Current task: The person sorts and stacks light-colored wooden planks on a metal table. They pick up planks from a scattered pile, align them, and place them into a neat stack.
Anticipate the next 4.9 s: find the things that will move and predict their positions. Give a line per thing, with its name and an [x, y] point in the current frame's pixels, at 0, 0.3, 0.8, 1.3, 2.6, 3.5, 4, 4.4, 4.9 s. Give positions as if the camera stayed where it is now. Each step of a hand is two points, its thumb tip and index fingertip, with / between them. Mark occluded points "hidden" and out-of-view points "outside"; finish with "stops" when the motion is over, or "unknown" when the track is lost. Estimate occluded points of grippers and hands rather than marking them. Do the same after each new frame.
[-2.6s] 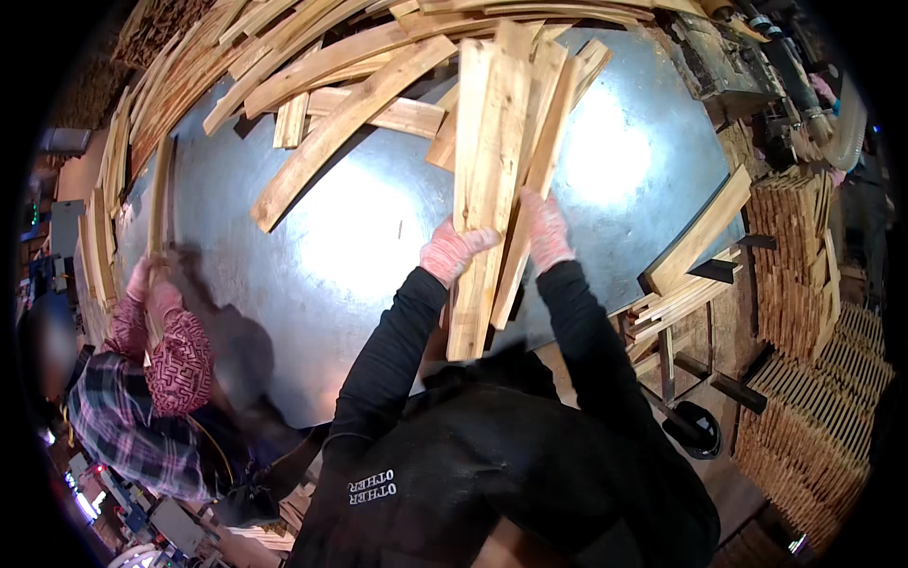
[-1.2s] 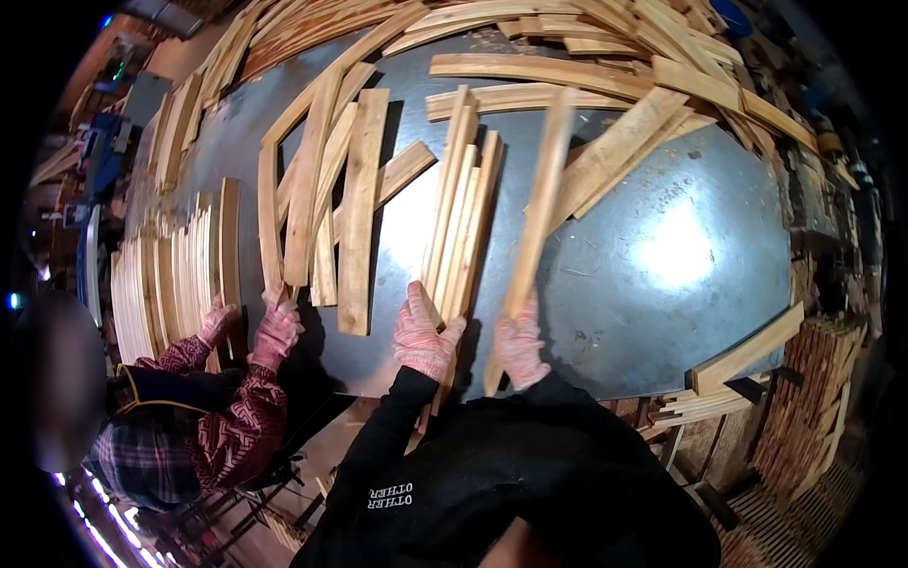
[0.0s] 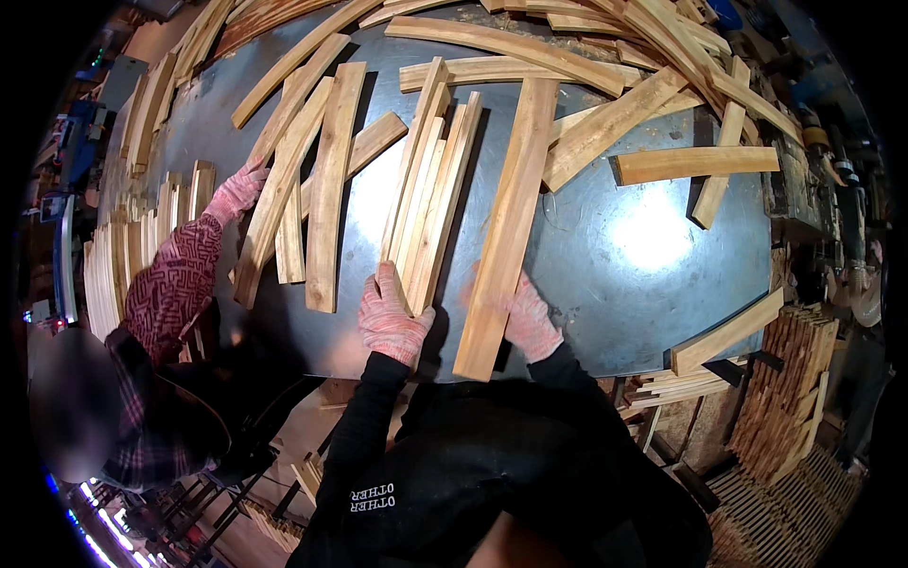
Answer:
bundle of wooden planks: [428, 213] [426, 209] [420, 199] [405, 198] [410, 198] [350, 227] [347, 239] [358, 257] [348, 254]
light wooden plank: [511, 220] [500, 171] [655, 205] [751, 320] [741, 316] stops
light wooden plank: hidden hidden hidden hidden hidden hidden [622, 107] [735, 100] [744, 120]
left hand: [428, 312]/[384, 263] [428, 315]/[383, 267] [420, 311]/[377, 266] [404, 315]/[360, 269] [409, 313]/[366, 269] [390, 331]/[336, 303] [388, 345]/[329, 314] [387, 339]/[330, 312] [494, 268]/[456, 232]
right hand: [492, 292]/[491, 260] [477, 271]/[511, 226] [597, 281]/[635, 257] [699, 272]/[727, 281] [700, 227]/[728, 208] [550, 79]/[561, 50] [661, 155]/[676, 114] [755, 111]/[740, 75] [768, 114]/[755, 81]

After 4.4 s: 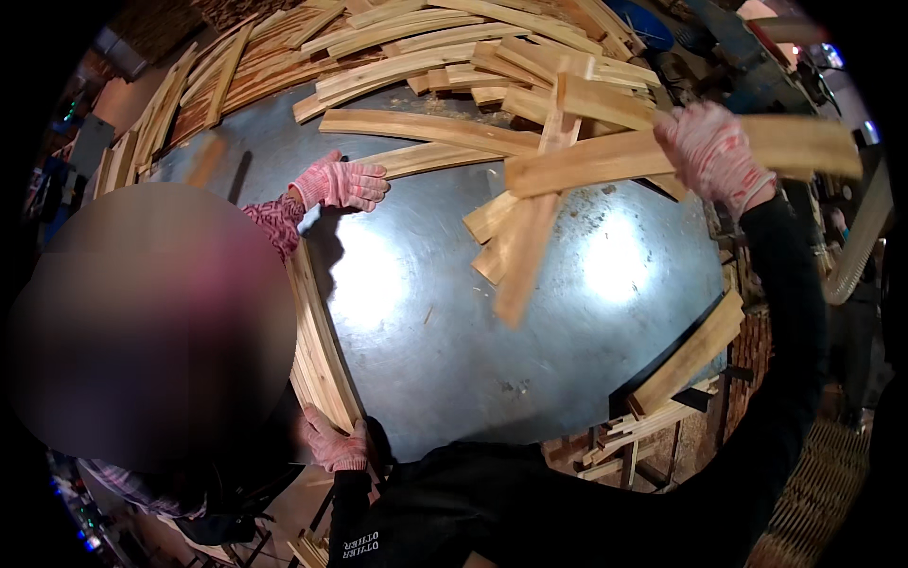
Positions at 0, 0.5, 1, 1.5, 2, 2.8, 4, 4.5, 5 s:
light wooden plank: [667, 151] [675, 178] [492, 245] [423, 291] [307, 360] [337, 344] [337, 344] hidden hidden
light wooden plank: hidden hidden [510, 240] [445, 301] [354, 350] [694, 362] [670, 358] stops
light wooden plank: hidden hidden hidden hidden [424, 232] [452, 205] [443, 265] [357, 325] [346, 353]
tan wooden plank: [536, 227] [536, 227] [536, 227] [536, 227] [536, 227] [536, 227] [536, 227] [421, 305] [357, 356]
left hand: [357, 425]/[301, 406] [442, 361]/[405, 327] [447, 304]/[421, 288] [451, 340]/[420, 313] [344, 447]/[352, 405] [429, 297]/[396, 266] [424, 350]/[438, 329] [387, 393]/[400, 381] [295, 358]/[271, 349]
right hand: [687, 161]/[670, 125] [697, 173]/[683, 139] [535, 279]/[511, 284] [445, 303]/[442, 296] [349, 344]/[369, 336] [689, 359]/[701, 365] [588, 322]/[619, 297] [462, 326]/[441, 334] [354, 339]/[368, 300]

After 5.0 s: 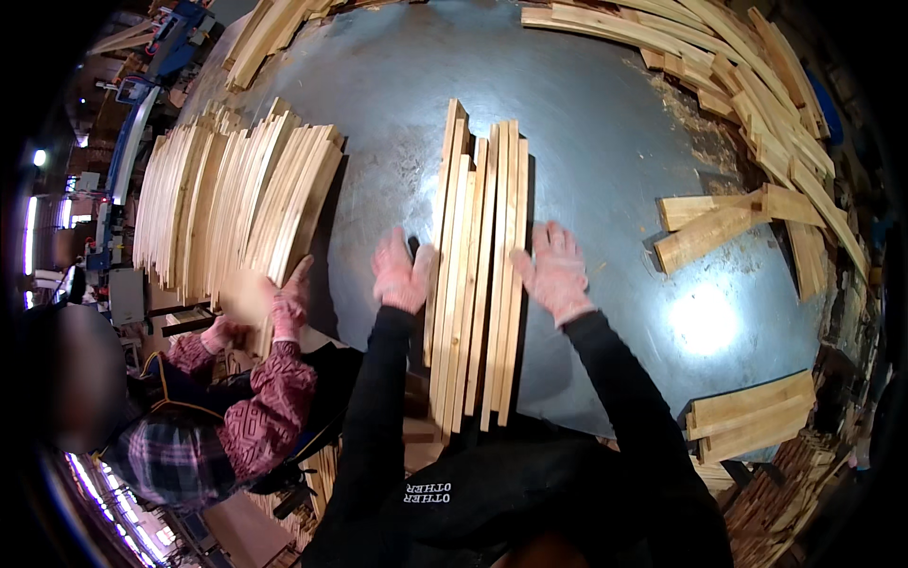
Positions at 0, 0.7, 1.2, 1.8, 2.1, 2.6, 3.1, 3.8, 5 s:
bundle of wooden planks: [477, 270] outside [448, 218] [393, 208] [402, 220] [251, 198] stops
knotty wooden plank: hidden hidden hidden hidden hidden [447, 227] [576, 199] [412, 215] [497, 187]
light wooden plank: hidden hidden [502, 230] [502, 230] [502, 230] [502, 230] [502, 230] [569, 89] [470, 186]
left hand: [439, 251]/[411, 232] [276, 18]/outside [426, 266]/[412, 241] [407, 232]/[428, 227] [366, 326]/[389, 313] [333, 219]/[326, 188] [542, 214]/[495, 180] [412, 308]/[405, 294] [454, 126]/[458, 104]
right hand: [514, 259]/[540, 229] [515, 28]/outside [448, 298]/[487, 244] [393, 100]/[406, 71] [379, 114]/[404, 82] [554, 245]/[523, 148] [562, 233]/[572, 218] [661, 176]/[673, 125] [561, 357]/[563, 334]

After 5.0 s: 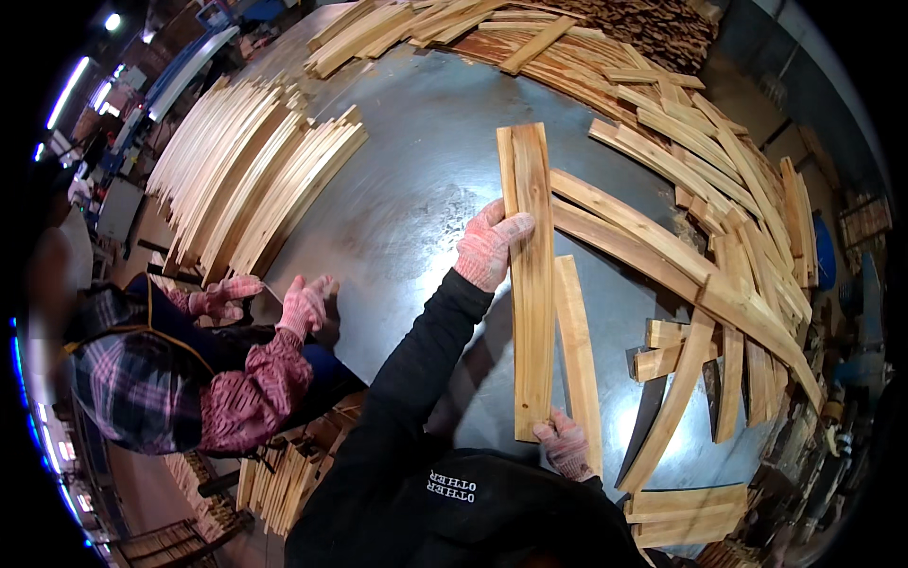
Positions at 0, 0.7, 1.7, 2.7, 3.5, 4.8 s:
knotty wooden plank: [532, 277] [508, 286] [516, 268] [278, 190] [321, 210] [322, 240]
light wooden plank: [514, 270] [497, 297] [501, 272] [283, 191] [327, 213] [436, 289]
left hand: [526, 222]/[530, 201] [492, 250]/[490, 221] [511, 291]/[517, 266] [258, 258]/[252, 252] [288, 283]/[283, 273] [450, 318]/[446, 309]
right hand: [535, 426]/[540, 408] [567, 409]/[511, 398] [532, 447]/[516, 410] [616, 353]/[652, 354] [477, 323]/[490, 320] [510, 325]/[540, 297]

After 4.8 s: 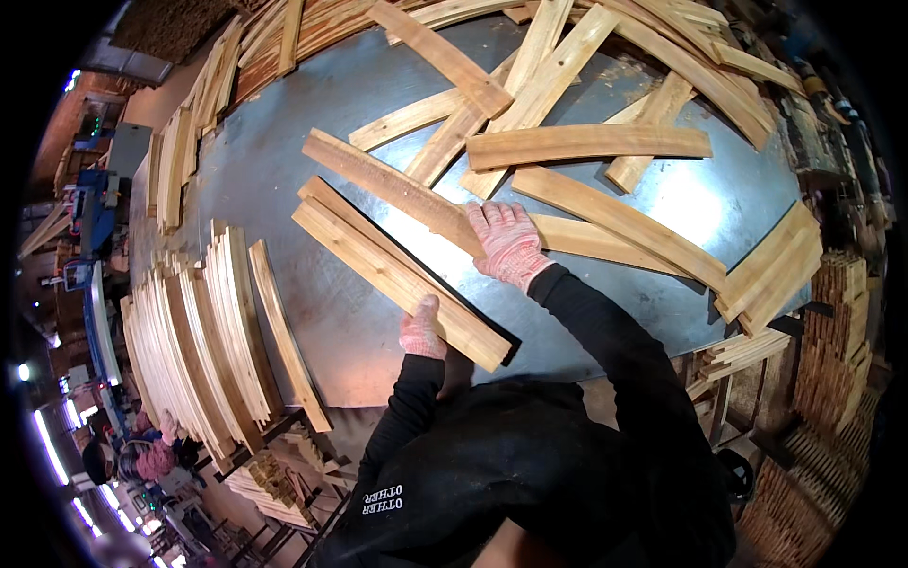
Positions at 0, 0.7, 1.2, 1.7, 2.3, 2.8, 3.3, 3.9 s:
light wooden plank: [397, 281] [342, 288] [332, 250] [337, 248] hidden hidden hidden hidden
tan wooden plank: [404, 196] [337, 268] [344, 246] [349, 243] hidden hidden hidden hidden
light wooden plank: [621, 223] [531, 250] [418, 220] [363, 230] [346, 271] hidden hidden hidden
light wooden plank: [596, 241] [477, 247] [498, 280] [451, 271] [411, 254] hidden hidden hidden
bundle of wooden planks: hidden hidden hidden hidden [347, 274] [352, 270] [357, 259] [312, 291]
light wooden plank: hidden hidden hidden hidden hidden hidden [419, 107] [333, 133]
left hand: [427, 293]/[419, 289] [369, 311]/[369, 304] [375, 310]/[329, 301] [404, 324]/[398, 317] [376, 334]/[359, 317] [374, 344]/[358, 314] [370, 328]/[357, 309] [379, 349]/[322, 351]
right hand: [475, 251]/[474, 206] [595, 297]/[583, 247] [452, 251]/[440, 252] [407, 246]/[427, 236] [422, 346]/[426, 285] [366, 325]/[384, 275] [374, 319]/[382, 278] [413, 115]/[385, 72]

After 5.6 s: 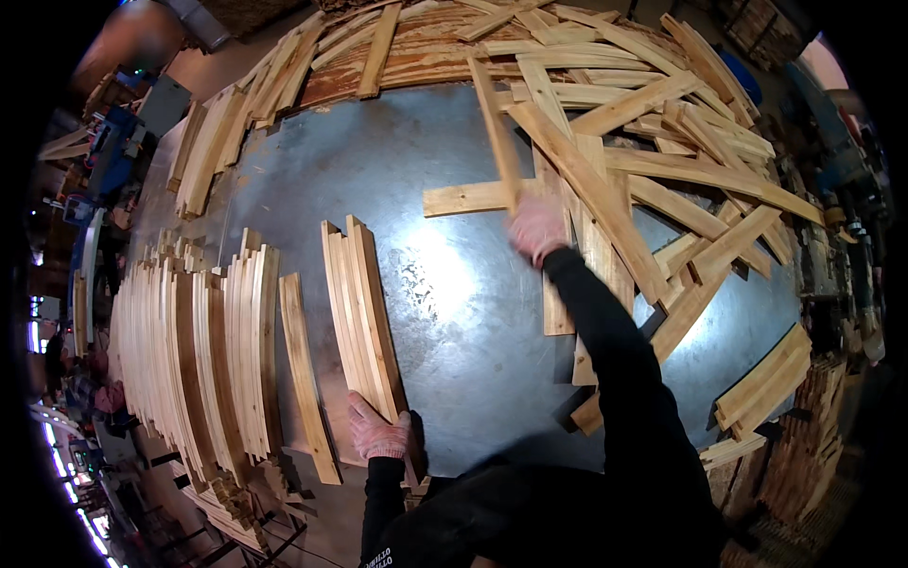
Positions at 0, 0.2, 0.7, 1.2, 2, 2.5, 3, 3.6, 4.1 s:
bundle of wooden planks: [363, 327] [365, 312] [367, 323] [381, 323] [366, 330] [367, 324] [356, 342] [366, 354] [361, 344]
light wooden plank: [498, 135] [387, 297] [379, 314] hidden hidden hidden hidden hidden hidden
light wooden plank: [556, 248] [556, 248] [443, 242] [381, 314] hidden hidden hidden hidden hidden
light wooden plank: [589, 270] [589, 270] [589, 270] [508, 205] [383, 308] [379, 278] [375, 322] [380, 317] hidden
light wooden plank: hidden hidden [457, 151] [457, 151] [457, 151] [455, 143] [472, 195] [496, 276] [453, 303]
left hand: [404, 414]/[346, 394] [409, 404]/[348, 385] [412, 401]/[348, 385] [422, 404]/[361, 384] [417, 395]/[351, 377] [407, 411]/[342, 379] [400, 397]/[338, 372] [444, 387]/[432, 384] [430, 410]/[409, 389]
right hand: [516, 217]/[523, 200] [422, 403]/[435, 400] [485, 306]/[501, 301] [509, 265]/[528, 211] [378, 280]/[385, 237] [473, 185]/[470, 143] unknown

